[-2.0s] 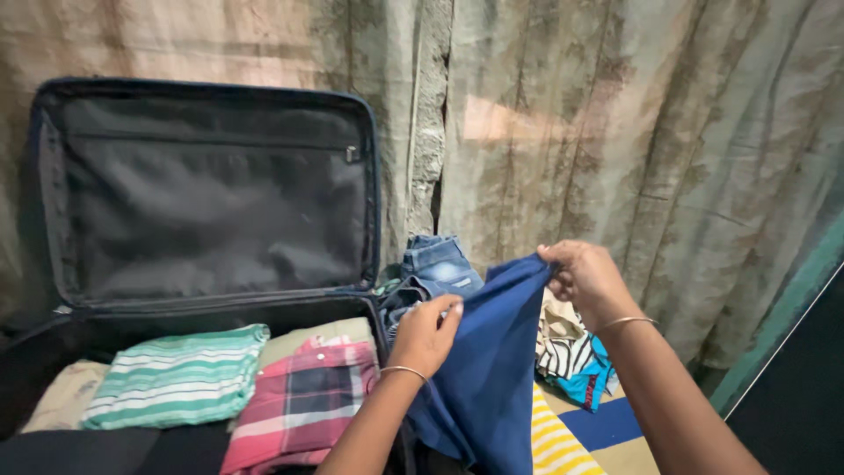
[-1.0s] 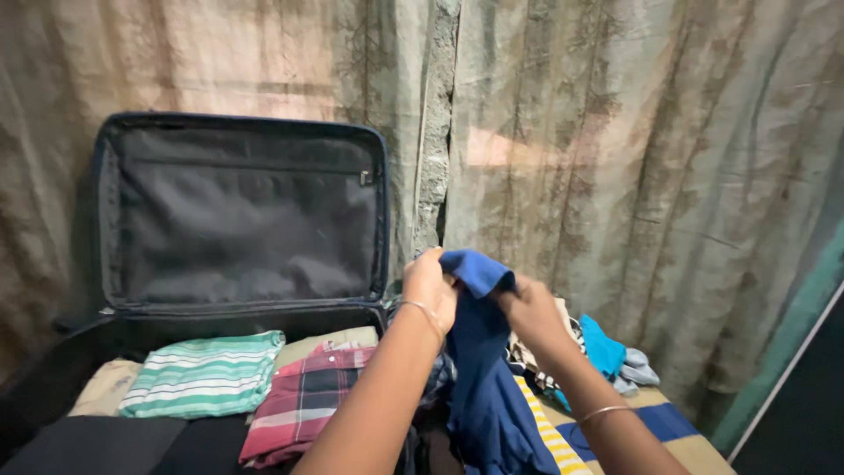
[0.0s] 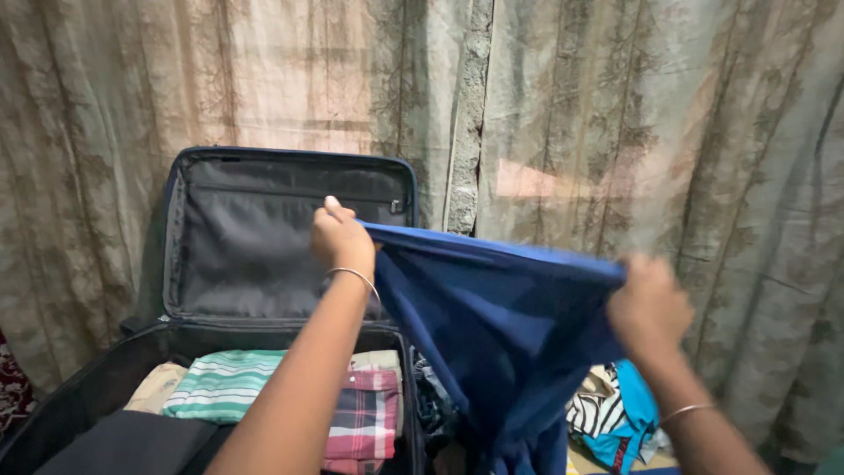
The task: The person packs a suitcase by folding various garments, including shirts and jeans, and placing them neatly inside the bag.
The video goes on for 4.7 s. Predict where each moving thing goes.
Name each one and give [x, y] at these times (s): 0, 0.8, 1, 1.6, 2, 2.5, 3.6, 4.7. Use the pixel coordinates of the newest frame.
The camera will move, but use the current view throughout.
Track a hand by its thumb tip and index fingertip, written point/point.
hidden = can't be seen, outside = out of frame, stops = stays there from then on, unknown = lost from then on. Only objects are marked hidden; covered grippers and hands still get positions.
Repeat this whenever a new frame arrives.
royal blue T-shirt: [501, 336] [503, 371] [524, 357] [569, 404] [517, 402] [546, 382] [513, 429] [510, 422]
left hand: [334, 198]/[354, 215] [501, 235]/[506, 237] [510, 311]/[502, 259] [507, 321]/[503, 318] [521, 337]/[501, 304] [456, 277]/[453, 263] [519, 321]/[518, 304] [420, 314]/[418, 336]
right hand: [627, 288]/[621, 270] [494, 273]/[500, 242] [515, 237]/[503, 231] [655, 281]/[661, 265] [545, 322]/[554, 315] [596, 315]/[609, 281] [514, 332]/[508, 323] [552, 315]/[551, 331]

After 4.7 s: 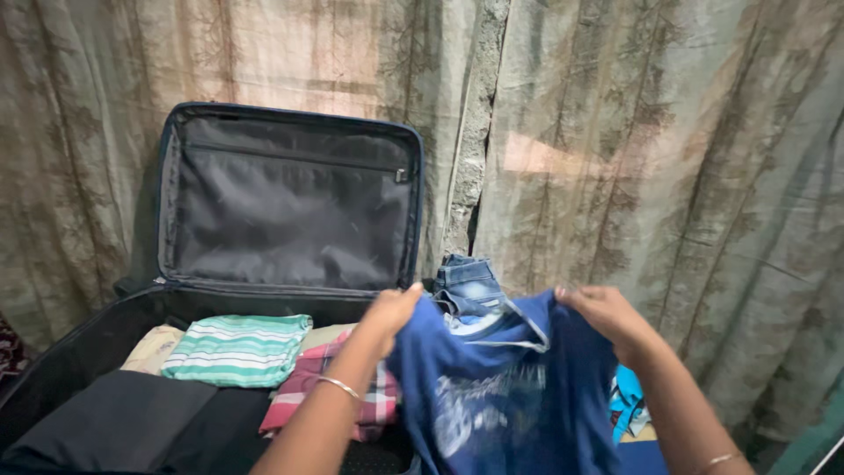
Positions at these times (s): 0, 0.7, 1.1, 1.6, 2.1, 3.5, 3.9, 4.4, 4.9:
royal blue T-shirt: [508, 393] [496, 355] [485, 341] [469, 334] [389, 370] [364, 364] [371, 353] [366, 346] [339, 358]
left hand: [418, 285]/[415, 307] [440, 226]/[446, 230] [440, 229]/[437, 230] [346, 231]/[351, 237] [380, 317]/[381, 298] [303, 258]/[317, 262] [316, 259]/[319, 276] [314, 246]/[320, 258] [307, 261]/[317, 270]
right hand: [556, 289]/[553, 305] [546, 307]/[522, 274] [460, 347]/[493, 327] [534, 283]/[514, 269] [345, 277]/[338, 253] [398, 366]/[395, 354] [438, 334]/[435, 342] [409, 354]/[410, 363] [368, 357]/[377, 339]

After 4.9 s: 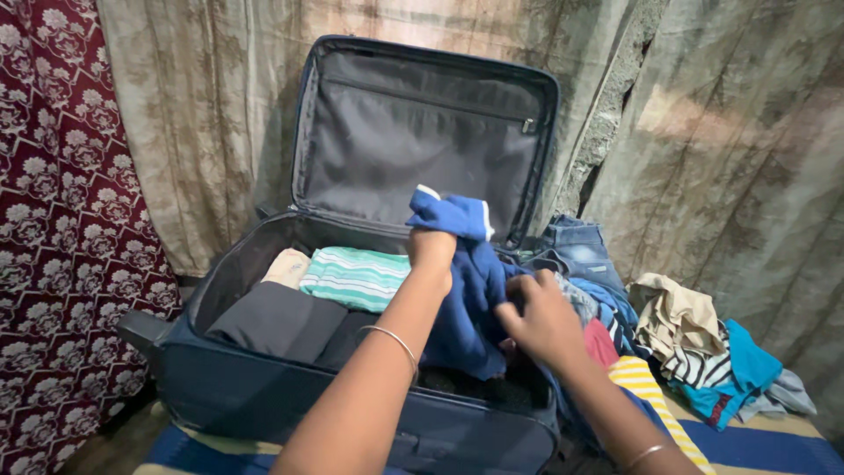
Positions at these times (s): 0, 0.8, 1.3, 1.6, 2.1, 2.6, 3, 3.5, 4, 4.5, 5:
royal blue T-shirt: [472, 297] [571, 327] [613, 355] [639, 364] [510, 296] [447, 313] [480, 295] [435, 318] [425, 317] [449, 309] [517, 274]
left hand: [451, 202]/[451, 213] [542, 343]/[555, 289] [637, 284]/[624, 268] [662, 264]/[675, 250] [464, 164]/[462, 163] [383, 226]/[386, 223] [379, 223]/[383, 225] [395, 230]/[401, 235] [411, 269]/[384, 261] [400, 287]/[392, 251] [429, 241]/[429, 214]
right hand: [504, 300]/[511, 285] [584, 278]/[563, 264] [659, 278]/[653, 261] [664, 298]/[667, 264] [796, 298]/[782, 295] [489, 376]/[488, 331] [609, 295]/[605, 295] [460, 320]/[457, 289] [458, 344]/[453, 316] [520, 312]/[515, 299] [610, 297]/[599, 272]

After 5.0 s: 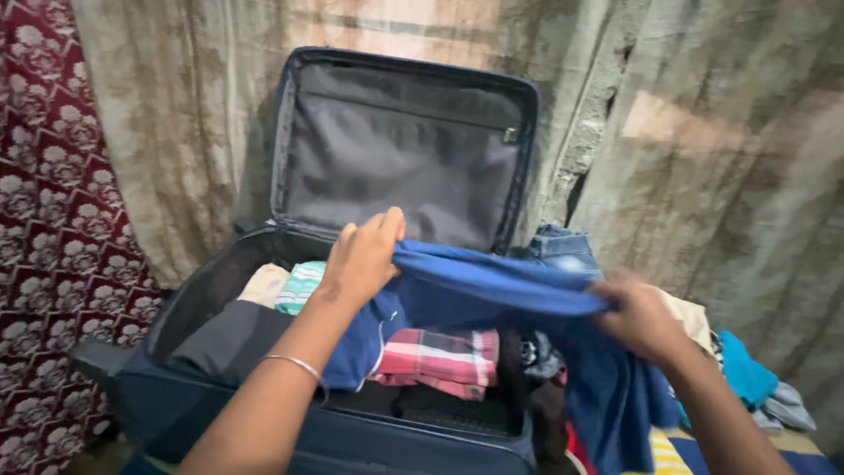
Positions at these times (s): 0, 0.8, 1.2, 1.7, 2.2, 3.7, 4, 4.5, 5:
royal blue T-shirt: [494, 297] [474, 366] [462, 345] [580, 353] [639, 389] [620, 339] [641, 375] [635, 348] [653, 360]
left hand: [399, 263]/[397, 235] [427, 331]/[443, 308] [414, 302]/[422, 284] [568, 225]/[588, 198] [598, 294]/[627, 341] [587, 183]/[591, 194] [598, 201]/[595, 216] [593, 201]/[576, 206] [601, 239]/[612, 217]
right hand: [596, 320]/[585, 291] [487, 408]/[499, 371] [531, 353]/[524, 328] [579, 365]/[565, 331] [695, 345]/[681, 320] [779, 268]/[786, 234] [737, 287]/[730, 273] [794, 282]/[788, 263] [801, 310]/[802, 267]

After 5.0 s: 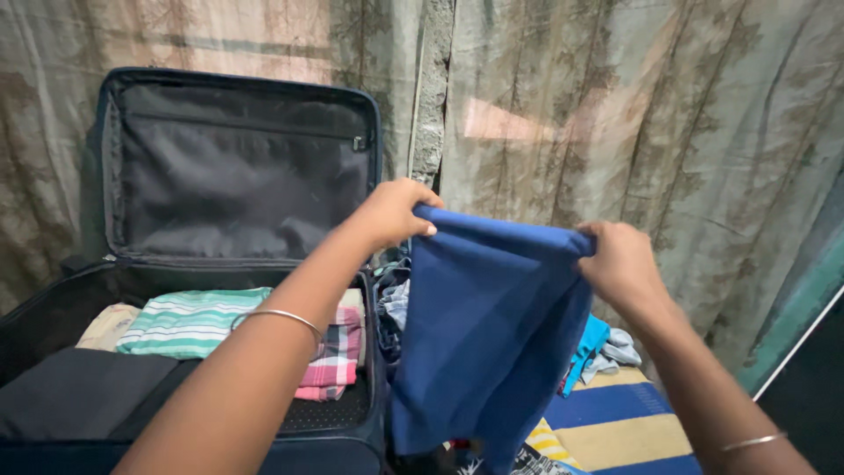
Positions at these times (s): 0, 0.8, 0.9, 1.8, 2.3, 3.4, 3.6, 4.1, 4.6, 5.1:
royal blue T-shirt: [485, 330] [475, 303] [473, 311] [453, 298] [444, 316] [323, 251] [296, 269] [235, 302] [187, 350] [133, 319]
left hand: [430, 230]/[437, 210] [399, 177]/[392, 180] [415, 182]/[407, 183] [392, 151]/[406, 171] [408, 203]/[445, 226] [286, 217]/[266, 180] [241, 206]/[258, 181] [175, 266]/[198, 250] [158, 318]/[147, 302] [92, 307]/[106, 288]
right hand: [580, 265]/[578, 231] [535, 220]/[512, 209] [508, 215]/[485, 204] [506, 166]/[485, 185] [498, 167]/[469, 197] [364, 236]/[382, 204] [350, 219]/[365, 193] [286, 270]/[286, 254] [211, 324]/[227, 308] [162, 325]/[202, 286]

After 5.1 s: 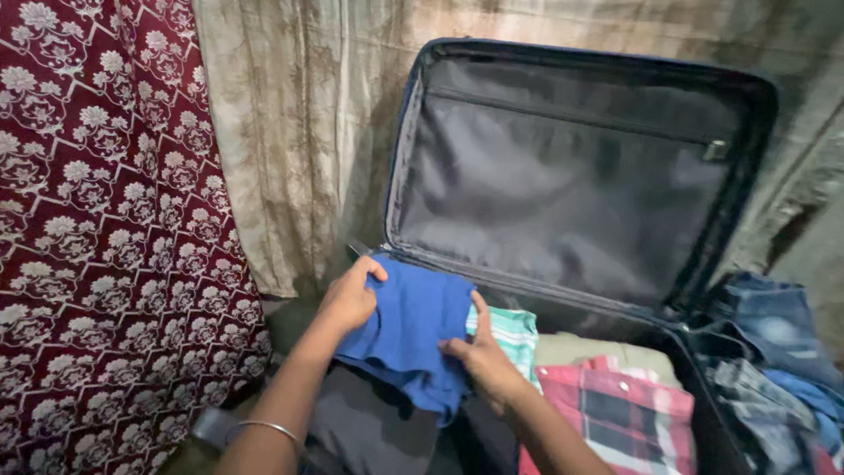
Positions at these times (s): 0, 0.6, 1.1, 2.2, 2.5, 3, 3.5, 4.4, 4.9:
royal blue T-shirt: [411, 327] [391, 321] [395, 331] stops
light acid-wash jeans: [758, 416] [758, 416] [758, 416] [758, 416] [758, 416] [758, 416] [764, 412] outside outside
left hand: [367, 295]/[378, 276] [364, 311]/[360, 305] [388, 312]/[363, 295] [429, 369]/[417, 331] [475, 435]/[440, 388] [733, 414]/[705, 395] [763, 429]/[747, 405] outside outside
right hand: [443, 346]/[472, 297] [407, 354]/[412, 320] [386, 384]/[401, 334] [435, 436]/[444, 391] [466, 468]/[462, 411] [750, 422]/[725, 409] outside outside outside

